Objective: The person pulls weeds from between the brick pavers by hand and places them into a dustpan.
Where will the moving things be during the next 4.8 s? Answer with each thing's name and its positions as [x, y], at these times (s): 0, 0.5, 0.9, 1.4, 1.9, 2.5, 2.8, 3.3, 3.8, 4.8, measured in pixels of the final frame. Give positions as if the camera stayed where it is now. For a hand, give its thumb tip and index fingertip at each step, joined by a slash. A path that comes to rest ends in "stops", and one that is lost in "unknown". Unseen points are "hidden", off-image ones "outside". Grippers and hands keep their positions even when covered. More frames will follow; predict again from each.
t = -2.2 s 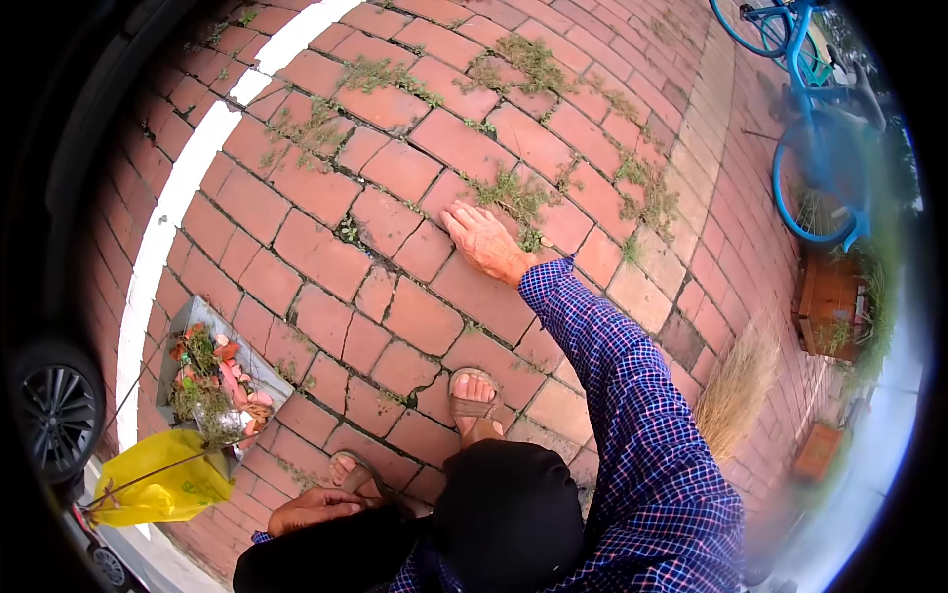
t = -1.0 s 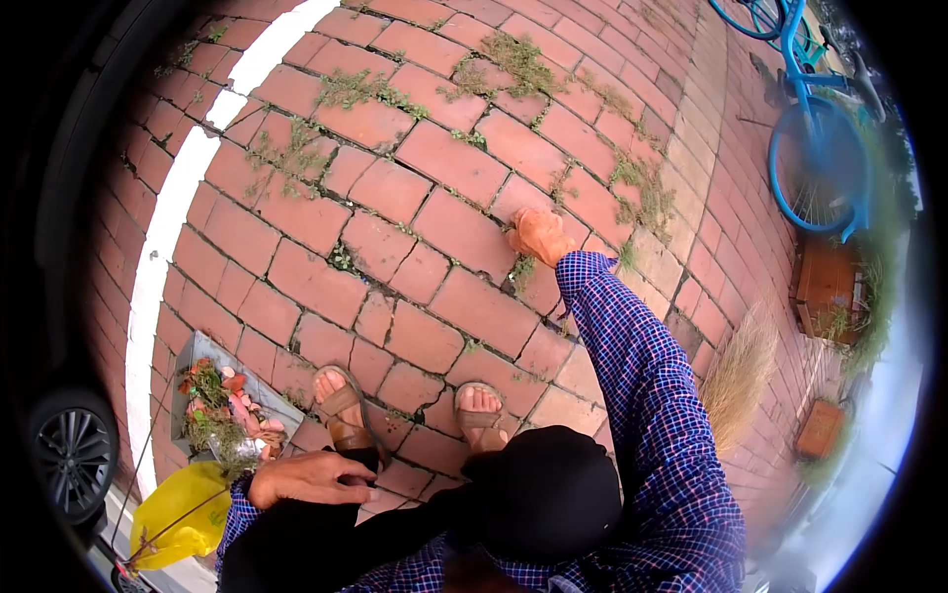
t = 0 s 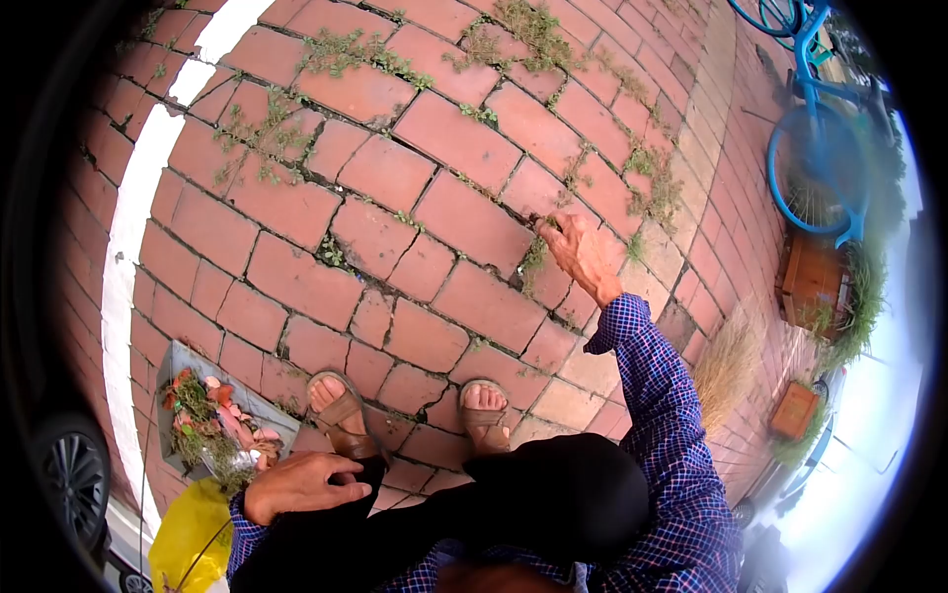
handful of green weeds: [542, 225] [542, 233] [544, 230] [557, 237] [625, 246] [641, 236] [638, 242] [642, 244] [675, 223] hidden
left hand: [370, 494]/[357, 471] [387, 488]/[369, 472] [391, 492]/[366, 470] [379, 483]/[362, 463] [378, 473]/[359, 457] [381, 469]/[369, 454] [374, 461]/[365, 450] [364, 453]/[361, 446] [379, 455]/[373, 448] [355, 424]/[357, 414]
right hand: [545, 226]/[551, 227] [527, 246]/[548, 245] [533, 239]/[553, 244] [550, 249]/[557, 249] [626, 251]/[631, 244] [636, 242]/[638, 244] [633, 241]/[637, 252] [637, 242]/[632, 261] [682, 215]/[677, 228] [364, 310]/[372, 293]

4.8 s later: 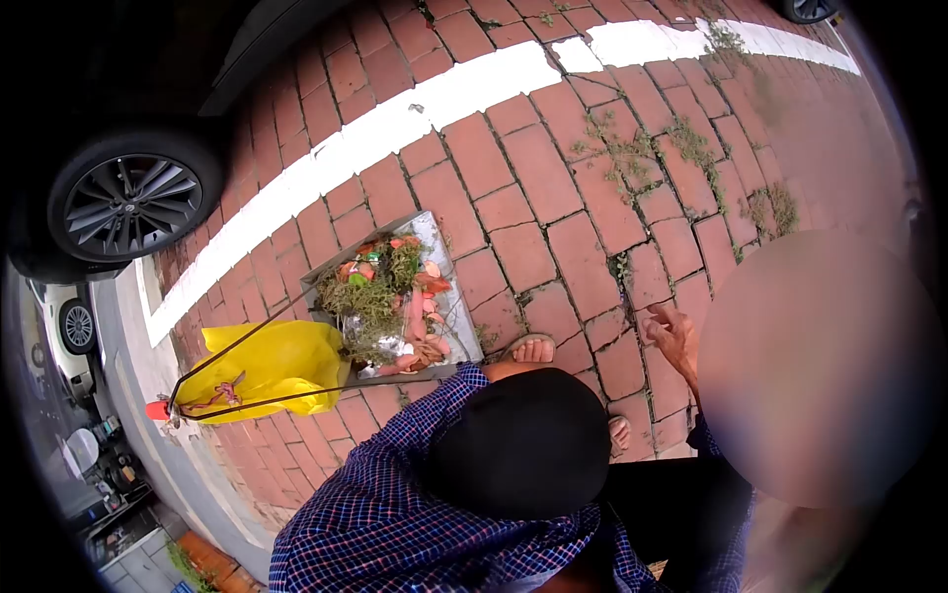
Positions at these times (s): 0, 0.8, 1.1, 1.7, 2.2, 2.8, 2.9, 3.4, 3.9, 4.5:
sparse stringy weeds: [622, 156] [622, 156] [622, 156] [640, 149] [631, 161] [620, 164] [619, 165] [624, 144] [619, 156] [627, 156]
left hand: [550, 390]/[546, 385] [511, 237]/[502, 221] [533, 256]/[526, 254] [512, 270]/[502, 268] [525, 262]/[514, 262] [530, 256]/[518, 263] [531, 254]/[518, 261] [530, 256]/[519, 264] [542, 261]/[529, 269] [545, 267]/[532, 275]
right hand: [652, 319]/[651, 312] [597, 266]/[605, 264] [561, 194]/[561, 175] [621, 165]/[618, 139] [622, 173]/[626, 159] [613, 167]/[623, 167] [611, 166]/[619, 164] [635, 129]/[635, 133] [631, 157]/[618, 145] [637, 165]/[638, 158]

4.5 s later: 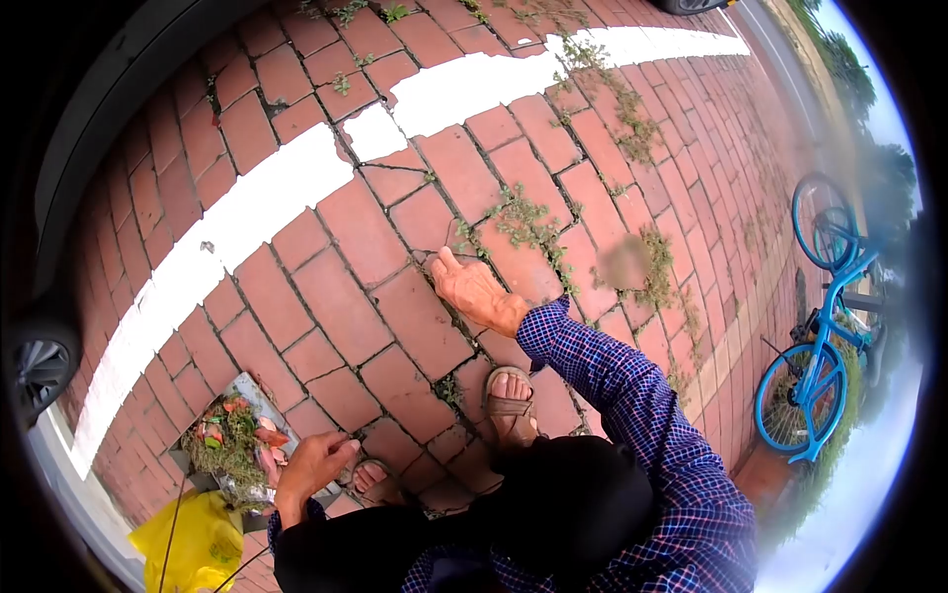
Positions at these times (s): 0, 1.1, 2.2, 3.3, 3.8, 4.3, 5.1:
metal dustpan with long handle and yellow bag: [234, 442] [234, 442] [236, 490] [300, 260] [309, 260] [304, 270] [304, 270]
sparse stringy weeds: [441, 259] [449, 240] [448, 242] [383, 211] hidden hidden hidden
left hand: [354, 447]/[347, 447] [280, 484]/[270, 475] unknown
right hand: [448, 284]/[449, 275] [466, 249]/[466, 248] [464, 235]/[466, 227] [394, 229]/[387, 204] [521, 221]/[522, 195] [526, 225]/[521, 212] [523, 222]/[518, 221]

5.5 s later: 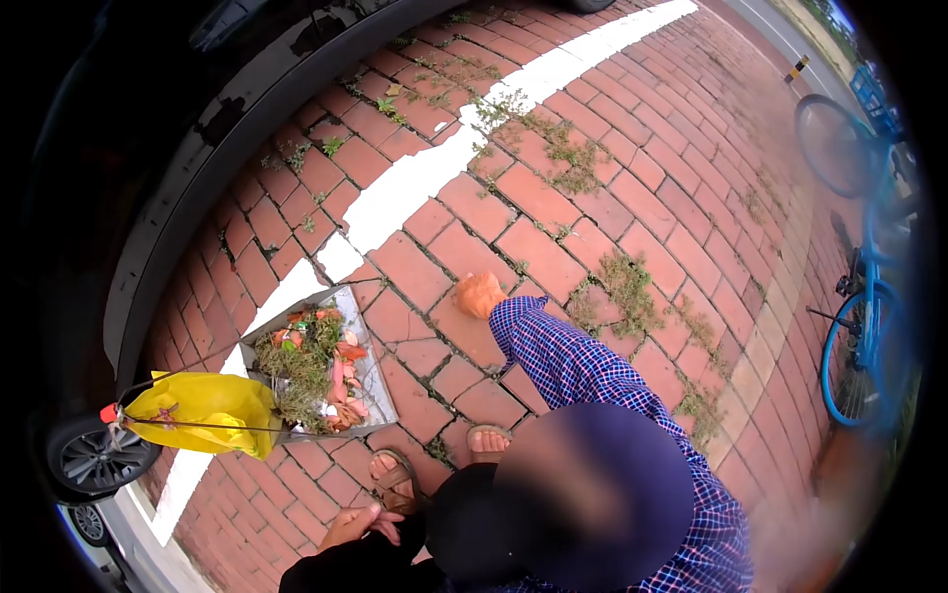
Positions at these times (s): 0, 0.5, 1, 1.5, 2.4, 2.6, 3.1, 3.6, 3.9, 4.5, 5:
leafy green weed tuft: [472, 289] [470, 296] [471, 304] [477, 302] [469, 306] [384, 345] hidden hidden hidden hidden hidden
small weed sprigs: hidden hidden hidden hidden [504, 314] [504, 314] [505, 316] [505, 318] [506, 311] [518, 333] [512, 338]
left hand: [370, 504]/[396, 520] [379, 498]/[392, 514] [380, 492]/[392, 503] [384, 487]/[386, 504] [383, 486]/[386, 497] [396, 485]/[397, 501] [396, 487]/[397, 498] [394, 483]/[394, 492] stops
right hand: [464, 296]/[469, 290] [467, 290]/[473, 296] [470, 304]/[481, 300] [471, 290]/[477, 291] [464, 310]/[467, 308] [380, 355]/[386, 337] [512, 332]/[496, 309] [512, 325]/[512, 323] [522, 315]/[527, 315] [522, 338]/[536, 334] [514, 334]/[525, 350]

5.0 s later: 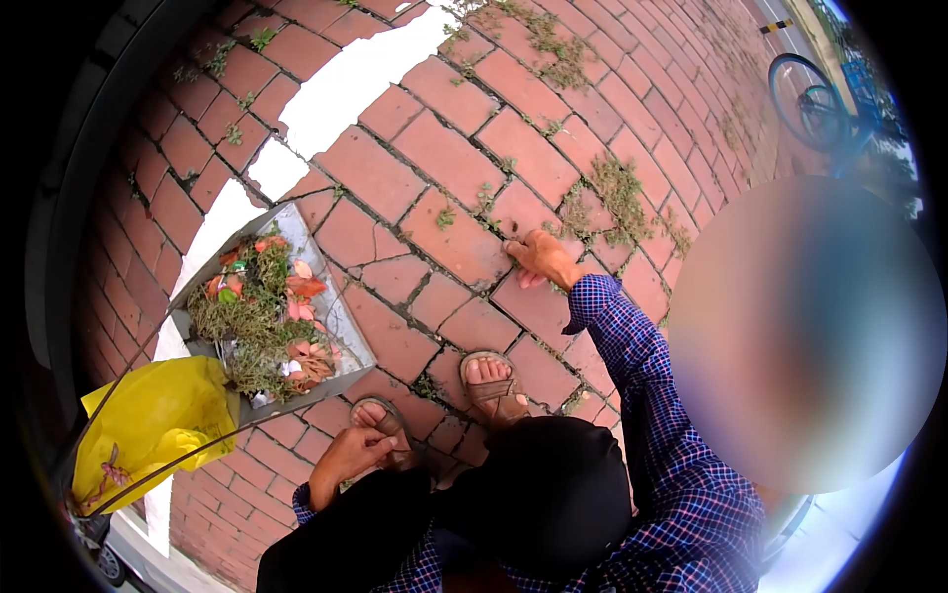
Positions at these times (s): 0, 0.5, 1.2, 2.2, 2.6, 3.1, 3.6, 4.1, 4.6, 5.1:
small weed sprigs: [514, 252] [517, 259] [520, 259] [566, 288] [565, 287] [583, 292] hidden hidden hidden hidden
left hand: [393, 442]/[387, 449] [391, 442]/[386, 449] [390, 441]/[385, 447] [390, 441]/[383, 441] [390, 441]/[382, 444] [389, 443]/[377, 446] [381, 435]/[367, 435] [394, 437]/[376, 440] stops
right hand: [507, 244]/[517, 262] [511, 244]/[517, 261] [520, 247]/[518, 256] [544, 286]/[573, 285] [557, 284]/[565, 286] [580, 288]/[586, 293] [528, 282]/[535, 260] [564, 229]/[579, 218] [559, 232]/[571, 224] [569, 214]/[571, 213]

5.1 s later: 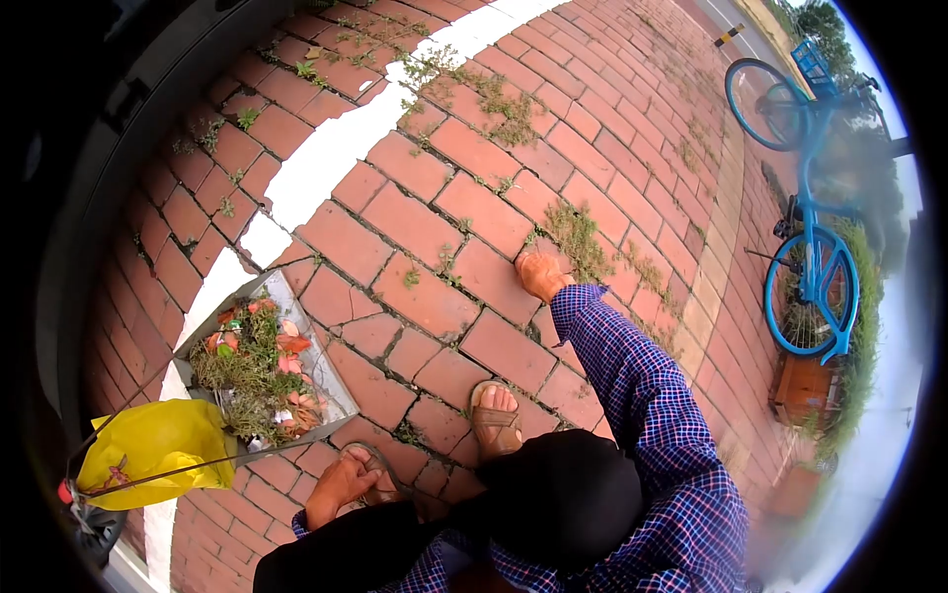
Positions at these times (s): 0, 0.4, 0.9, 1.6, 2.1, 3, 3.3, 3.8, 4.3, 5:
large bushy weed clump: [576, 240] [576, 240] [576, 240] [576, 240] [569, 247] [562, 243] [563, 249] [567, 258] [568, 260] [614, 257]
right hand: [525, 262]/[528, 261] [525, 263]/[527, 267] [527, 268]/[527, 270] [555, 248]/[555, 235] [566, 253]/[569, 244] [560, 248]/[558, 247] [564, 248]/[564, 251] [566, 256]/[570, 253] [566, 258]/[571, 254] [606, 255]/[624, 256]

